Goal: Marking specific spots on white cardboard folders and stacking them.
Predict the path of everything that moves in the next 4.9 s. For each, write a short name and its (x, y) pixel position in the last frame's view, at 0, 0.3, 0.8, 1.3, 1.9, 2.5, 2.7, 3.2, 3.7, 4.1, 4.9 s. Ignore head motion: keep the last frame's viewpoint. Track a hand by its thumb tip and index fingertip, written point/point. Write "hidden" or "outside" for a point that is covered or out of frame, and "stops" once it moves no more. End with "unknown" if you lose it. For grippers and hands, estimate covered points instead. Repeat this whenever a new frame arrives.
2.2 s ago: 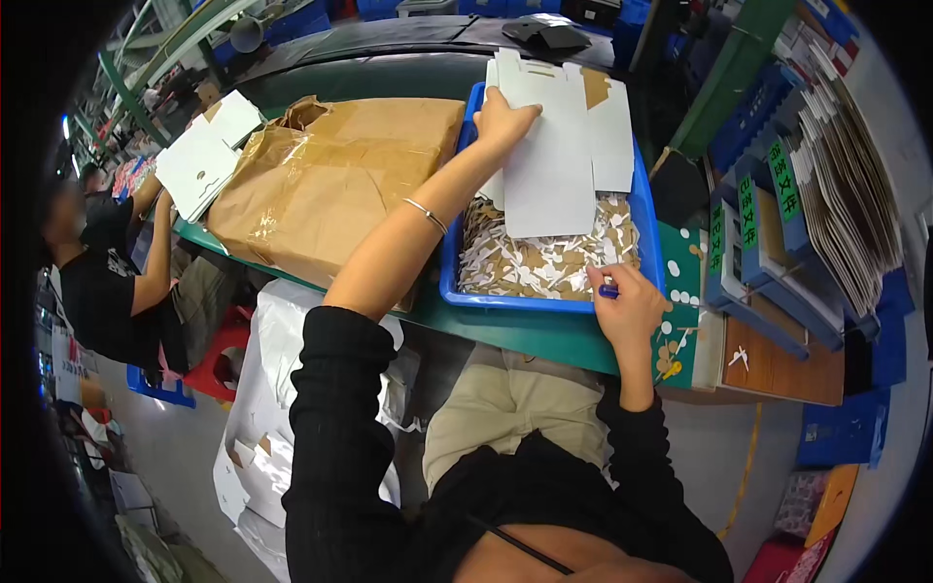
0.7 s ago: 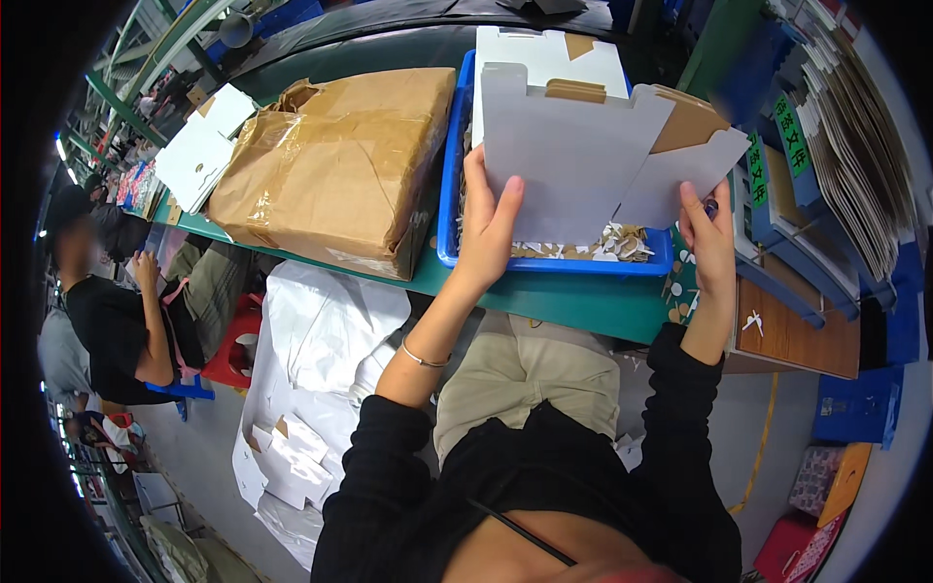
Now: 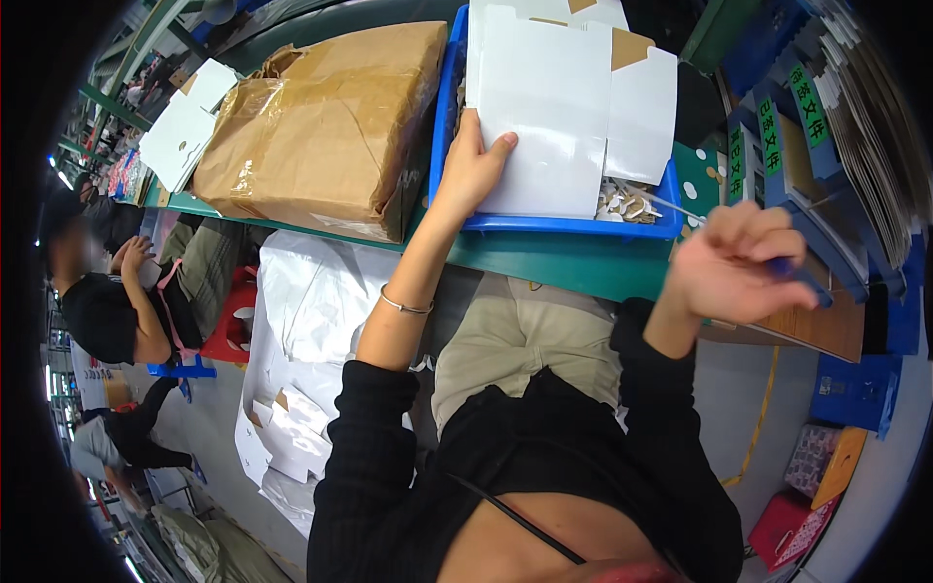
blue-handled screwdriver: (707, 223) (620, 206) (592, 233) (580, 231) (720, 304) (702, 286) (699, 289) (709, 298) (662, 120) (639, 129) (700, 70)
bunch of white cardboard folders: (566, 114) (569, 113) (567, 116) (564, 110) (553, 77) (385, 12) (195, 65) (194, 117) stops
bunch of white cardboard folders: (514, 42) (514, 42) (514, 42) (514, 42) (514, 42) (514, 42) (514, 42) (514, 42) (541, 41) (544, 44) (589, 23)
left hand: (509, 138)/(494, 124) (509, 142)/(492, 131) (506, 151)/(489, 144) (507, 146)/(490, 140) (482, 124)/(478, 109) (304, 94)/(286, 92) (158, 112)/(140, 133) (165, 146)/(149, 170) (538, 64)/(501, 62) (512, 51)/(485, 54) (540, 47)/(508, 21)
right hand: (816, 314)/(755, 258) (725, 248)/(663, 253) (672, 306)/(630, 318) (643, 247)/(616, 275) (789, 394)/(749, 376) (773, 361)/(740, 351) (766, 358)/(735, 351) (770, 375)/(742, 364) (608, 81)/(624, 92) (596, 101)/(601, 104) (676, 55)/(700, 53)

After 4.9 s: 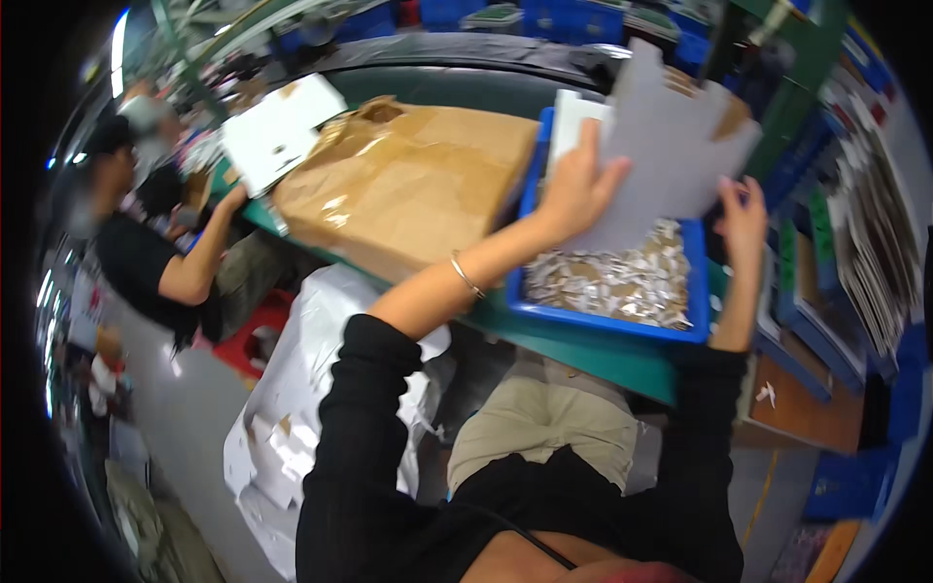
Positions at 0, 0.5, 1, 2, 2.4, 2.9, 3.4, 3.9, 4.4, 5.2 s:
blue-handled screwdriver: (739, 197) (737, 290) (777, 279) (648, 313) (639, 299) (663, 348) (628, 323) (719, 352) (698, 331) (672, 308)
bunch of white cardboard folders: (663, 153) (668, 243) (645, 222) (625, 225) (638, 230) (622, 231) (626, 228) (660, 210) (699, 255) (326, 63)
left hand: (623, 168)/(600, 138) (599, 285)/(579, 250) (582, 227)/(570, 225) (581, 233)/(556, 231) (593, 235)/(569, 232) (588, 235)/(564, 231) (588, 234)/(564, 233) (575, 196)/(583, 199) (624, 238)/(628, 241) (283, 71)/(261, 88)
right hand: (722, 184)/(741, 180) (715, 281)/(730, 254) (758, 257)/(781, 244) (679, 342)/(659, 356) (661, 323)/(640, 338) (716, 385)/(686, 398) (665, 350)/(646, 366) (704, 337)/(713, 326) (669, 323)/(680, 289) (667, 295)/(666, 286)

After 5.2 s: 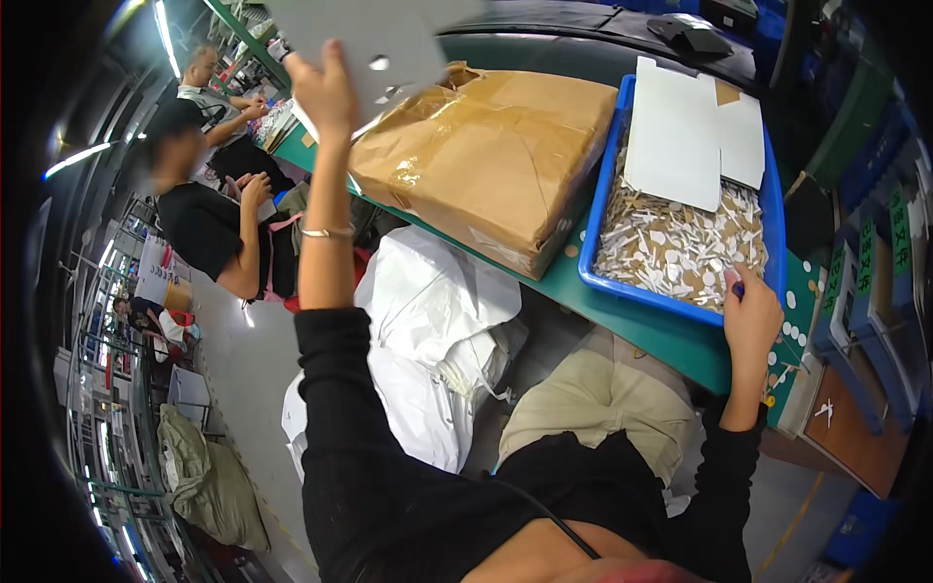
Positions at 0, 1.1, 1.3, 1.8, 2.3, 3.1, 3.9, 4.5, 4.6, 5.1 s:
blue-handled screwdriver: (744, 296) (751, 205) (740, 216) (746, 222) (747, 223) (834, 219) (859, 317) (716, 296) (716, 297) (713, 310)
bunch of white cardboard folders: (376, 36) (354, 95) stops
bunch of white cardboard folders: (691, 131) (694, 136) (689, 134) (689, 130) (689, 132) (742, 172) (698, 186) (690, 200) stops
left hand: (335, 48)/(316, 65) (662, 132)/(641, 124) (663, 138)/(641, 127) (671, 143)/(645, 131) (679, 144)/(649, 133) (684, 194)/(680, 150) (647, 192)/(630, 179) (649, 200)/(629, 193) stops
right hand: (739, 281)/(739, 271) (702, 183)/(714, 169) (701, 199)/(713, 178) (705, 199)/(721, 185) (704, 198)/(721, 187) (816, 197)/(825, 191) (863, 310)/(847, 294) (765, 320)/(737, 347) (753, 317)/(729, 344) (741, 345)/(721, 365)

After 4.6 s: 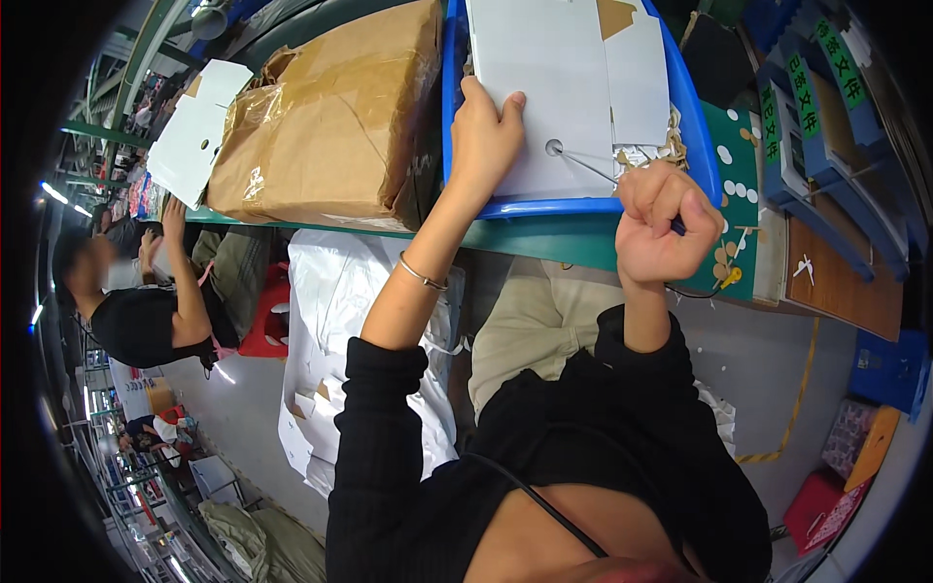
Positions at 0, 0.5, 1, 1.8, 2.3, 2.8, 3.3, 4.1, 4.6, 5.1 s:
blue-handled screwdriver: (621, 185) (623, 202) (615, 187) (593, 194) (729, 225) hidden hidden (631, 222) (663, 221) (649, 269)
bunch of white cardboard folders: (563, 83) (568, 83) (570, 72) (574, 81) (565, 70) (644, 102) (550, 61) (573, 89) (573, 77) (642, 21)
left hand: (515, 101)/(490, 99) (515, 98)/(490, 96) (518, 98)/(492, 96) (528, 106)/(499, 104) (453, 69)/(461, 72) (522, 106)/(534, 104) (427, 72)/(432, 60) (518, 90)/(493, 94) (502, 79)/(481, 58) (553, 115)/(516, 85)
right hand: (679, 197)/(658, 236) (674, 235)/(657, 264) (656, 217)/(646, 243) (639, 222)/(625, 252) (701, 204)/(715, 214) (657, 191)/(668, 174) (622, 145)/(619, 119) (710, 248)/(687, 276) (759, 257)/(713, 275) (741, 393)/(685, 365)

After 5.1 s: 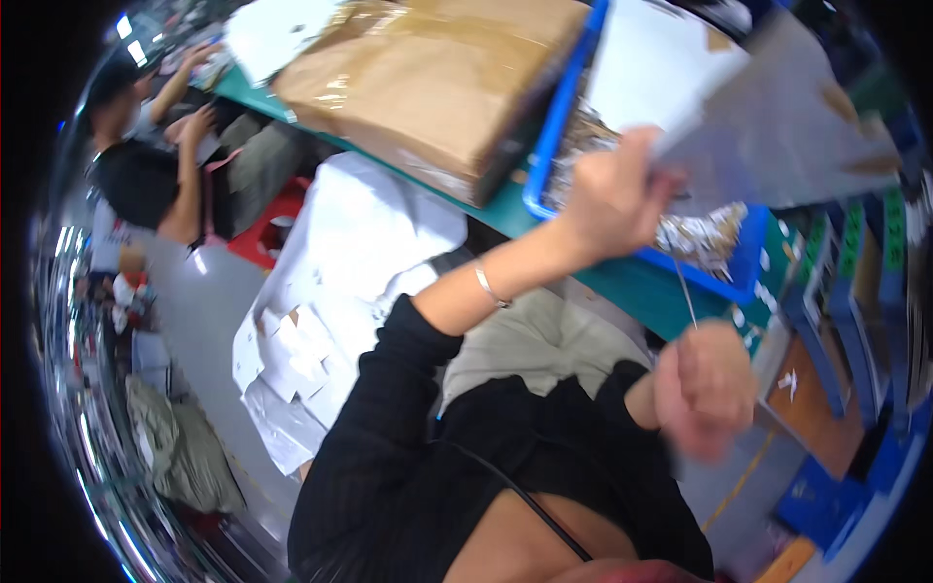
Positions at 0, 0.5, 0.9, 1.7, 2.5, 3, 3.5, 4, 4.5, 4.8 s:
blue-handled screwdriver: (695, 329) (772, 401) (764, 405) (738, 173) (773, 115) (806, 251) (807, 229) (719, 259) (693, 251) (692, 262)
bunch of white cardboard folders: (773, 131) outside (302, 11) (296, 9) (296, 9) (296, 9) (296, 9) (296, 9) hidden hidden
bunch of white cardboard folders: (656, 66) (656, 66) (656, 66) (679, 71) (696, 62) (732, 172) (717, 147) (674, 138) (672, 148) (674, 147)
left hand: (667, 166)/(653, 126) outside (274, 15)/(248, 39) (635, 68)/(610, 59) (675, 64)/(658, 33) (663, 156)/(642, 104) (629, 149)/(617, 121) (622, 133)/(598, 115) stops
right hand: (736, 455)/(693, 420) (780, 487)/(764, 466) (775, 478)/(758, 462) (696, 136)/(698, 132) (760, 112)/(771, 113) (798, 221)/(799, 214) (803, 205)/(820, 192) (785, 299)/(745, 310) (732, 284)/(706, 306) (729, 296)/(704, 316)

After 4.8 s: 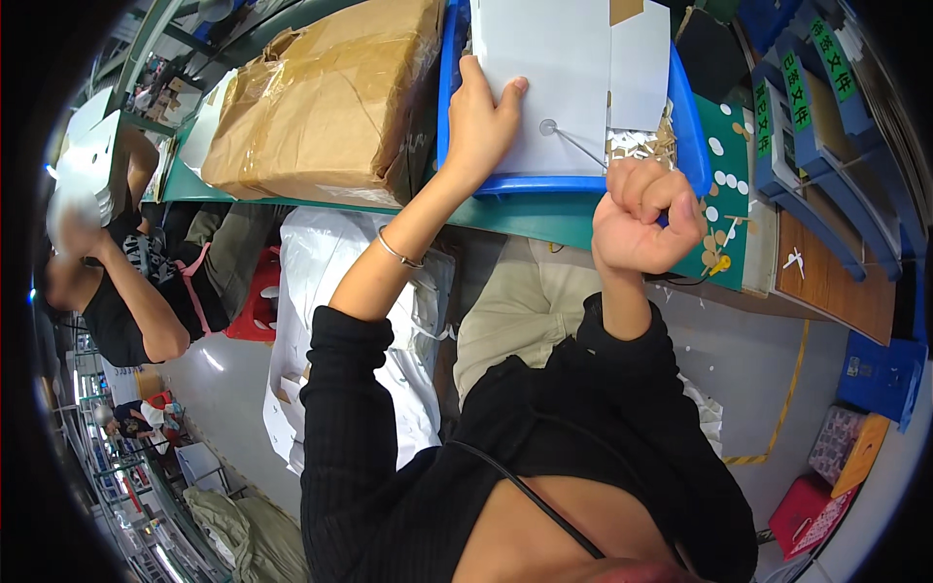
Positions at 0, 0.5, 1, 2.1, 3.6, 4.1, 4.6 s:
blue-handled screwdriver: (612, 172) (613, 149) (605, 184) (753, 274) (687, 224) (701, 195) (676, 151)
bunch of white cardboard folders: (566, 73) (570, 72) (569, 68) (551, 63) (570, 79) (599, 30) outside
left hand: (517, 84)/(488, 77) (523, 85)/(493, 74) (524, 80)/(493, 78) (488, 70)/(461, 60) (514, 76)/(487, 54) (476, 17)/outside outside
right hand: (667, 190)/(651, 221) (675, 149)/(651, 181) (660, 209)/(638, 233) (811, 374)/(769, 354) (775, 285)/(734, 291) (665, 155)/(696, 101) (619, 135)/(636, 109)

